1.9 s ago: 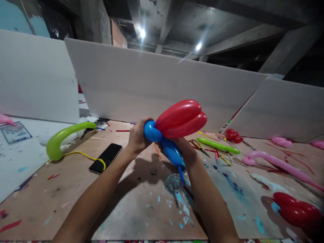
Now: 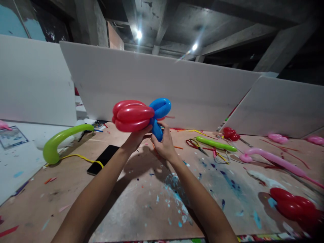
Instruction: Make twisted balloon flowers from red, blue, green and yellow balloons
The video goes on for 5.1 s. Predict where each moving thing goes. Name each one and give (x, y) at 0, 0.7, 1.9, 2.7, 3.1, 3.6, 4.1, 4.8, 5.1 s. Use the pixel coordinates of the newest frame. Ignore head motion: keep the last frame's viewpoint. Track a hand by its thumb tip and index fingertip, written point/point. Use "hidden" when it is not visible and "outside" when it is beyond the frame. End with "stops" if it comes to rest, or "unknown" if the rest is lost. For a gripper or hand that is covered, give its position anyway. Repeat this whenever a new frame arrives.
red twisted balloon flower: (133, 115) (163, 103) (159, 120) (148, 109) (148, 110) (152, 108) (153, 106) (158, 109) (157, 109)
blue twisted balloon: (158, 115) (141, 121) (137, 125) (131, 114) (134, 114) (134, 110) (132, 109) (136, 111) (135, 111)
red and yellow handled scissors: (196, 145) (196, 145) (196, 145) (195, 144) (195, 144) (189, 130) (174, 128) (171, 128) (170, 129)
left hand: (152, 126)/(153, 121) (151, 125)/(155, 126) (145, 128)/(151, 137) (142, 112)/(144, 115) (142, 113)/(143, 116) (143, 112)/(145, 115) (142, 109)/(144, 110) (146, 111)/(148, 111) (145, 111)/(146, 110)
right hand: (152, 134)/(158, 123) (156, 128)/(151, 139) (150, 131)/(146, 140) (168, 137)/(168, 138) (193, 144)/(197, 145) (184, 126)/(184, 127) (183, 115)/(177, 122) (177, 116)/(174, 126) (176, 118)/(173, 126)

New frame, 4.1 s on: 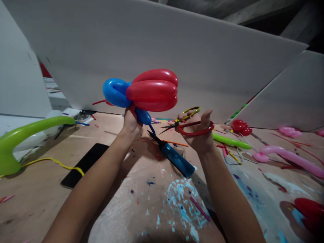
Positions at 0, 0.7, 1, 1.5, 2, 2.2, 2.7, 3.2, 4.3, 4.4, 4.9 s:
red twisted balloon flower: (152, 90) (160, 96) (158, 95) (156, 93) (154, 92) (157, 94) (154, 93) (157, 94) (183, 113) (186, 114) (188, 117)
blue twisted balloon: (120, 96) (127, 98) (124, 98) (121, 96) (119, 96) (121, 96) (118, 93) (125, 98) (157, 118) (160, 118) (168, 118)
red and yellow handled scissors: (183, 124) (178, 124) (177, 125) (176, 126) (183, 128) (185, 125) (186, 123) (194, 150) (196, 152) stops
left hand: (135, 95)/(139, 96) (142, 99)/(144, 98) (141, 98)/(142, 98) (138, 98)/(139, 96) (136, 97)/(138, 97) (139, 99)/(140, 100) (139, 99)/(137, 99) (143, 106)/(144, 106) (165, 125)/(165, 128) (166, 127)/(165, 129) unknown
right hand: (204, 105)/(189, 116) (189, 107)/(183, 121) (188, 111)/(182, 122) (181, 116)/(179, 121) (199, 114)/(186, 120) (203, 116)/(191, 118) (194, 110)/(191, 120) (188, 143)/(193, 145) (163, 126)/(164, 132) (163, 126)/(166, 133) (164, 127)/(167, 128)

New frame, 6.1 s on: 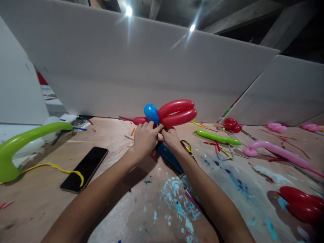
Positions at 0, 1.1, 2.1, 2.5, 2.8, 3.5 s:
red twisted balloon flower: (177, 113) (166, 110) (163, 98) (162, 102) (164, 107) (173, 112)
blue twisted balloon: (152, 114) (144, 119) (139, 112) (162, 139) (142, 115) (141, 107)
left hand: (157, 132)/(163, 126) (154, 129)/(155, 134) (155, 123)/(156, 127) (161, 135)/(156, 137) (153, 136)/(156, 138) (150, 130)/(152, 132)
right hand: (159, 128)/(157, 129) (157, 129)/(155, 131) (162, 131)/(159, 133) (163, 133)/(159, 134) (164, 132)/(159, 134) (159, 128)/(158, 123)

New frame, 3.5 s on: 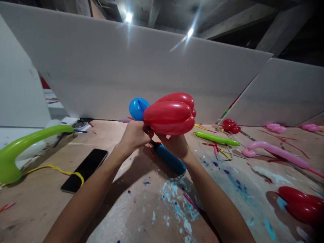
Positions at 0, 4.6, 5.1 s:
red twisted balloon flower: (170, 114) (167, 131) (171, 138)
blue twisted balloon: (139, 109) (158, 110) (162, 107)
left hand: (148, 132)/(151, 134) (159, 136)/(156, 131) (160, 131)/(159, 128)

